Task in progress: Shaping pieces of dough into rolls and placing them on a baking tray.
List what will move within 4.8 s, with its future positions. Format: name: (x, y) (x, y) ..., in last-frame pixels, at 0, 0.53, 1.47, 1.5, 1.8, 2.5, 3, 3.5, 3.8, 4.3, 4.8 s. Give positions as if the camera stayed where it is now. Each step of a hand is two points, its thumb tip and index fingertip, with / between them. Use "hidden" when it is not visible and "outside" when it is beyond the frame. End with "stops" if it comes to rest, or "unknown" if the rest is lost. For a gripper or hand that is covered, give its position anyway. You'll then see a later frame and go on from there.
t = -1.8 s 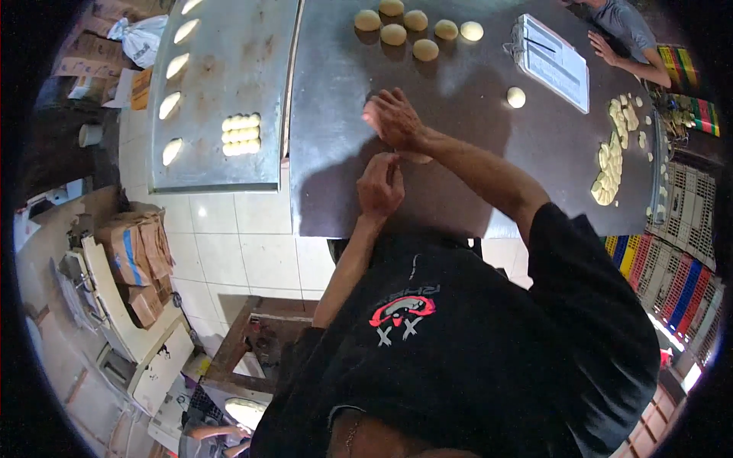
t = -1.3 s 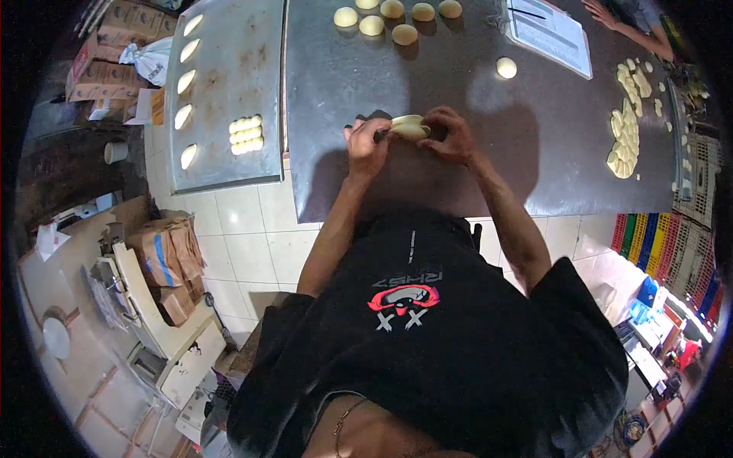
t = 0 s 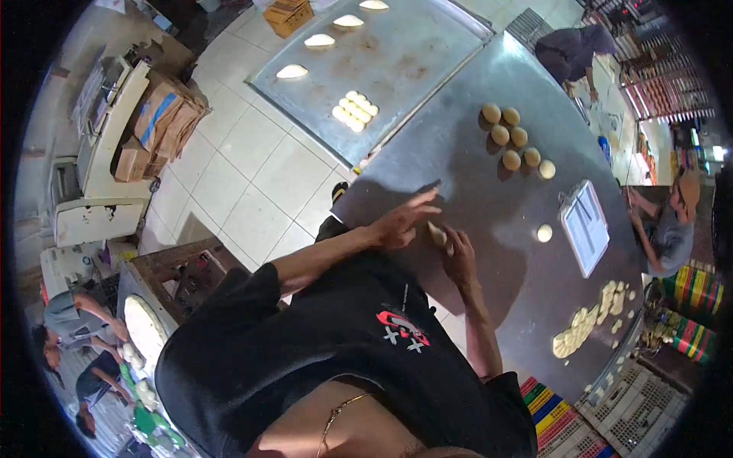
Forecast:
pale dough piece: (436, 235) (387, 44) (364, 52) stops
left hand: (413, 225)/(438, 213) (307, 157)/(310, 140) (349, 72)/(356, 52) (344, 82)/(352, 61) (338, 126)/(355, 93) (354, 131)/(366, 111) (371, 140)/(347, 108) (351, 120)/(359, 106) (350, 117)/(355, 102) (298, 86)/(303, 70) (297, 95)/(305, 70)
right hand: (440, 244)/(446, 227) (390, 54)/(395, 39) (387, 85)/(390, 69) (387, 94)/(393, 77) (356, 143)/(383, 112) (351, 128)/(370, 110) (374, 131)/(347, 107) (344, 126)/(366, 109) (346, 126)/(377, 114) (387, 137)/(400, 122) (408, 165)/(421, 155)

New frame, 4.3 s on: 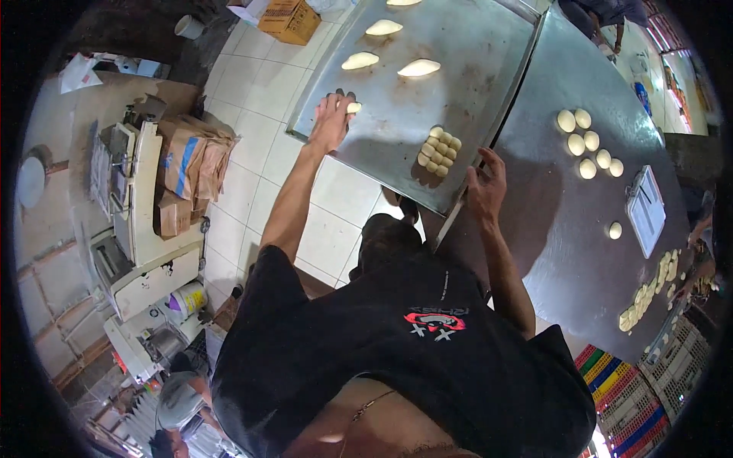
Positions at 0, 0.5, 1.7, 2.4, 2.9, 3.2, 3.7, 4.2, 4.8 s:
pale dough piece: (586, 168) (586, 168) (534, 234) (542, 241) (541, 242) (541, 235) (550, 223) (529, 260) (485, 194)
left hand: (349, 115)/(351, 96) (354, 127)/(354, 96) (535, 220)/(526, 213) (495, 233)/(494, 231) (523, 239)/(532, 228) (522, 227)/(526, 220) (537, 215)/(546, 202) (511, 252)/(529, 242) (417, 216)/(417, 195)
right hand: (472, 169)/(483, 149) (496, 193)/(507, 180) (546, 229)/(549, 224) (512, 203)/(518, 203) (531, 200)/(532, 200) (544, 232)/(546, 227) (543, 221)/(552, 203) (521, 262)/(533, 242) (487, 196)/(477, 177)

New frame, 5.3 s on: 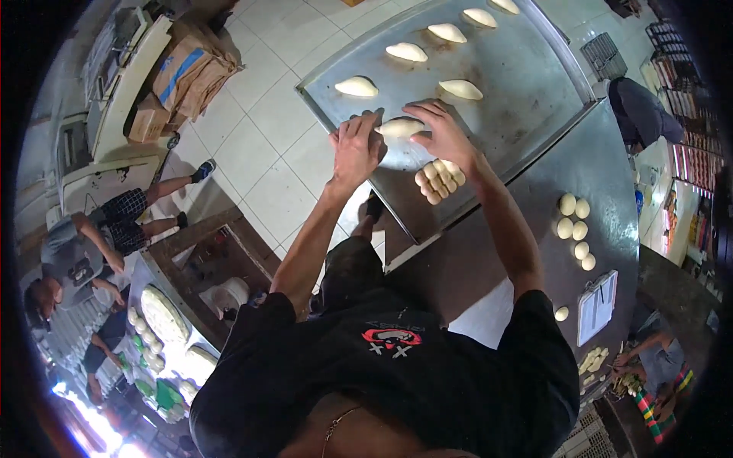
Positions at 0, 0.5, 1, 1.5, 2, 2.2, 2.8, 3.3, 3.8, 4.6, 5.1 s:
pale dough piece: (400, 127) (405, 129) (413, 135) stops
pale dough piece: (565, 228) (565, 228) (565, 228) (556, 224) (497, 296) (494, 294) (496, 302) (493, 299) (503, 283) (470, 313) (499, 240)
left hand: (377, 142)/(378, 117) (391, 139)/(396, 126) (411, 144)/(416, 116) (414, 142)/(407, 103) (495, 281)/(496, 271) (502, 279)/(496, 266) (479, 282)/(473, 282) (478, 292)/(491, 287) (495, 268)/(496, 261) (454, 306)/(478, 305) (430, 234)/(449, 219)
right hand: (415, 131)/(407, 112) (418, 135)/(412, 123) (519, 204)/(528, 199) (554, 225)/(564, 221) (507, 297)/(512, 289) (504, 284)/(505, 284) (490, 264)/(496, 265) (508, 259)/(511, 257) (507, 288)/(510, 285) (465, 316)/(479, 306) (499, 251)/(500, 230)

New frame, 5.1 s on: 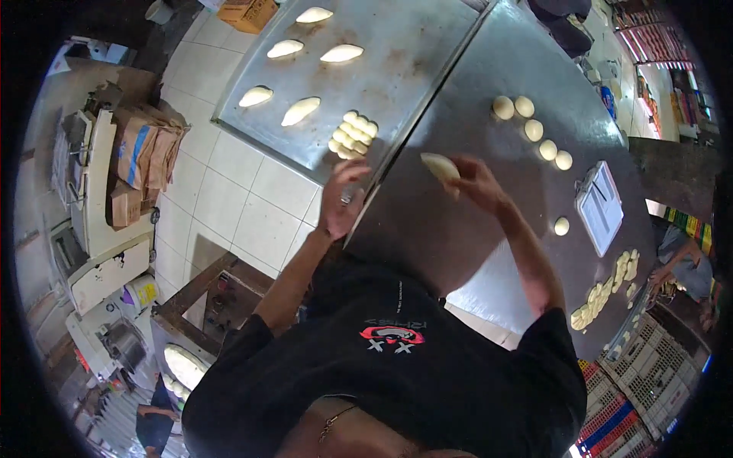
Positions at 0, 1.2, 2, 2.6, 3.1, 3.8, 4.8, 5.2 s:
pale dough piece: (441, 171) (397, 80) stops
pale dough piece: (561, 226) (561, 226) (476, 236) (474, 246) (477, 242) (496, 229) (462, 258) (457, 89)
left hand: (362, 191)/(371, 169) (412, 96)/(418, 68) (480, 226)/(472, 220) (457, 232)/(454, 229) (456, 244)/(464, 232) (476, 201)/(467, 195) (431, 246)/(454, 230) (360, 170)/(364, 156)
right hand: (447, 181)/(441, 162) (546, 212)/(559, 218) (487, 237)/(491, 231) (468, 206)/(473, 201) (463, 197)/(467, 198) (490, 220)/(495, 217) (463, 260)/(470, 243) (456, 106)/(451, 86)

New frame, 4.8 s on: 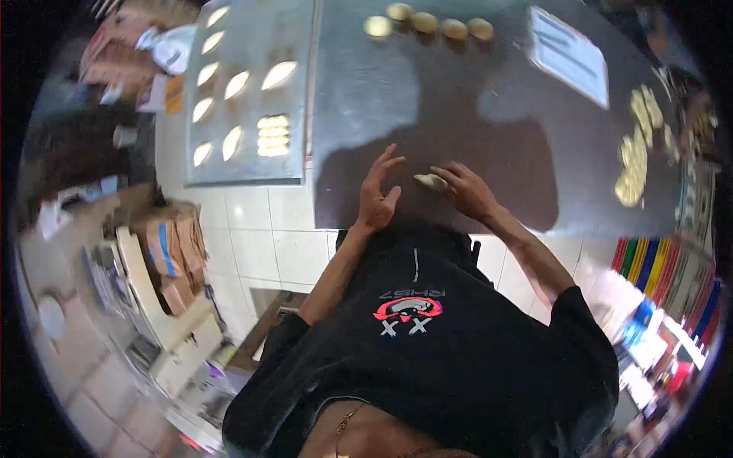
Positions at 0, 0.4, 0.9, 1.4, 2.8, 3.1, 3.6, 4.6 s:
pale dough piece: (432, 181) (311, 50) (284, 39) (299, 27) (282, 39) stops
pale dough piece: (377, 26) (377, 26) (377, 26) (377, 26) (421, 148) (424, 148) (422, 149) (424, 140)
left hand: (393, 186)/(401, 158) (294, 158)/(290, 145) (276, 60)/(272, 47) (296, 36)/(291, 22) (403, 134)/(396, 136) (395, 180)/(394, 179) (411, 163)/(409, 150) (416, 148)/(418, 123)
right hand: (443, 183)/(437, 163) (326, 58)/(318, 46) (306, 39)/(291, 27) (312, 33)/(304, 21) (426, 127)/(432, 124) (384, 132)/(391, 128) (394, 113)/(398, 109) (422, 148)/(421, 121)

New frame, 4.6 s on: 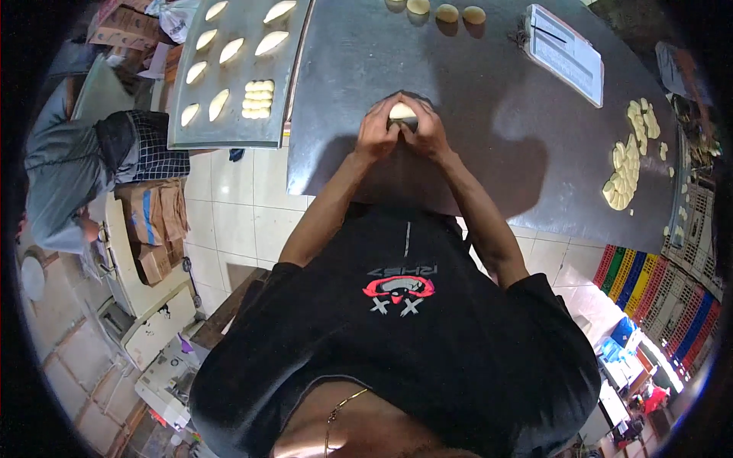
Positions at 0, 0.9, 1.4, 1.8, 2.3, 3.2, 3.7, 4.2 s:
pale dough piece: (402, 111) (358, 76) outside stops
pale dough piece: (395, 1) (395, 1) (395, 1) (395, 1) outside (400, 118) (396, 111) (396, 113)
left hand: (395, 121)/(399, 96) (300, 145)/(294, 125) (263, 63)/(261, 48) outside outside (389, 104)/(377, 100) (358, 143)/(357, 141) (381, 128)/(384, 112)
right hand: (400, 121)/(402, 95) (374, 72)/(362, 74) outside outside (396, 0)/outside (405, 106)/(415, 109) (361, 87)/(368, 85) (389, 71)/(392, 68)

